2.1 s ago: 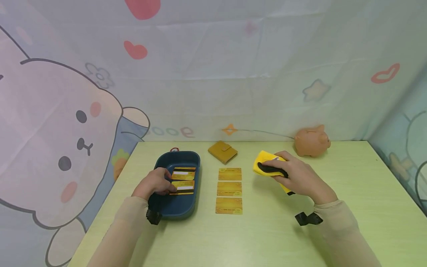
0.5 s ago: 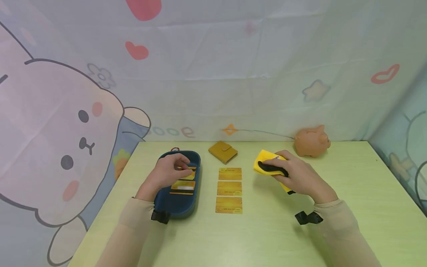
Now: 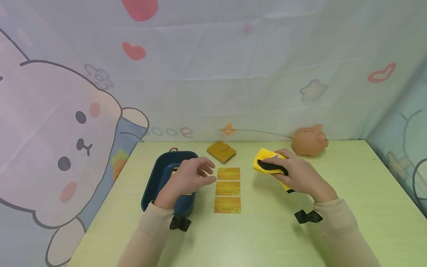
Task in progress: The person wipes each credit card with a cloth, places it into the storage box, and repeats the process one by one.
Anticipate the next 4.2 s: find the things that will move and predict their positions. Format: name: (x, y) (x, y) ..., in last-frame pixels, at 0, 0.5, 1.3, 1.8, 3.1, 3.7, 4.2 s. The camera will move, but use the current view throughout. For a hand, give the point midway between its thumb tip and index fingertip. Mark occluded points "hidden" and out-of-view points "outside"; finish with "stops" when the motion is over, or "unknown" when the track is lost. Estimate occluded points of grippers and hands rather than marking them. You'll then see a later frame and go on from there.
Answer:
gold credit card: (228, 205) (228, 205) (228, 205) (229, 205) (232, 207) (236, 199) (242, 178)
left hand: (214, 172) (231, 187) (226, 199) (226, 199) (228, 201) (233, 192) (237, 172)

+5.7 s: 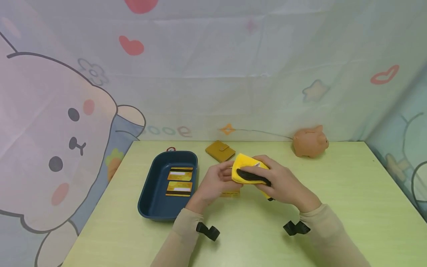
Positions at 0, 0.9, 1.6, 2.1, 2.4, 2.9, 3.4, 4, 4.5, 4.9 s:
yellow and black cleaning cloth: (250, 171) (253, 171) (262, 169) (265, 167) (268, 165) (269, 163) (271, 161) (271, 161) (263, 163) (250, 170)
gold credit card: hidden (237, 172) (235, 168) (234, 166) (233, 163) (234, 168) (238, 164) (237, 167) stops
left hand: (239, 170) (234, 168) (228, 164) (227, 163) (224, 160) (227, 163) (228, 164) (230, 166) (232, 165) (239, 167)
right hand: (244, 174) (249, 175) (256, 173) (260, 170) (264, 168) (265, 166) (267, 165) (267, 164) (258, 166) (246, 172)

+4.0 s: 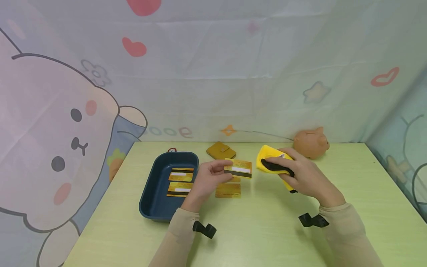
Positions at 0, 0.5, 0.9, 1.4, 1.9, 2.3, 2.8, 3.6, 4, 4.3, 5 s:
yellow and black cleaning cloth: (272, 162) (264, 164) (251, 170) (253, 169) (260, 168) (265, 167) (268, 165) stops
gold credit card: (238, 168) (241, 171) (239, 170) (235, 169) (238, 167) (236, 165) (229, 162) (199, 158) (179, 163) (174, 172) (179, 187)
left hand: (230, 167) (233, 166) (239, 168) (236, 166) (231, 162) (227, 160) (221, 158) (191, 154) (173, 158) (168, 167) (173, 180)
right hand: (268, 165) (259, 167) (247, 173) (248, 174) (255, 172) (261, 171) (265, 167) stops

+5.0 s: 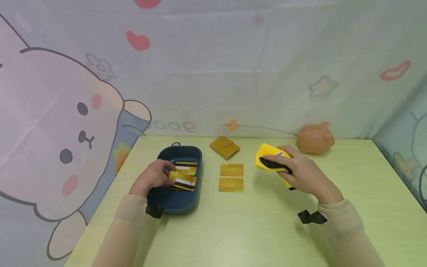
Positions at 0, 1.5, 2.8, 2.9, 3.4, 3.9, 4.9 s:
left hand: (176, 174) (196, 157) (233, 178) (233, 179) (229, 181) stops

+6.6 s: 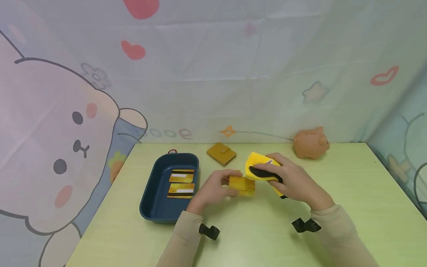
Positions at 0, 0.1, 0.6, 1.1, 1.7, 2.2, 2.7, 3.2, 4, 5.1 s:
yellow and black cleaning cloth: (262, 168) (260, 169) (255, 172) (249, 175) (255, 171) (262, 170) (264, 168) (268, 165) stops
gold credit card: (242, 185) (244, 185) (246, 185) (242, 179) (236, 172) (236, 169) (235, 168) (234, 166) (237, 164) (238, 165)
left hand: (237, 180) (239, 179) (240, 177) (240, 174) (235, 168) (230, 164) (226, 163) (222, 163) (227, 164) (228, 162)
right hand: (257, 171) (255, 172) (250, 175) (244, 177) (251, 174) (258, 173) (260, 171) (264, 168) stops

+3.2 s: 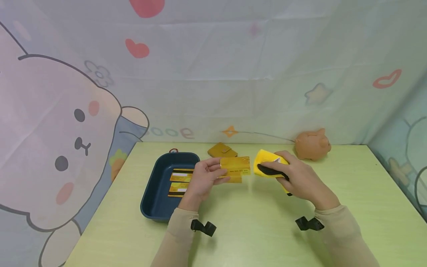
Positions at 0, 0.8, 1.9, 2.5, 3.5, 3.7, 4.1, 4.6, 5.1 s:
yellow and black cleaning cloth: (270, 165) (270, 165) (270, 164) (256, 169) (252, 170) (253, 169) (260, 168) (264, 168) (267, 168)
left hand: (223, 163) (228, 164) (229, 162) (239, 167) (241, 165) (238, 163) (234, 161) (231, 160) (221, 157)
right hand: (265, 169) (266, 167) (266, 166) (252, 171) (244, 175) (246, 174) (253, 172) (258, 172) (260, 171)

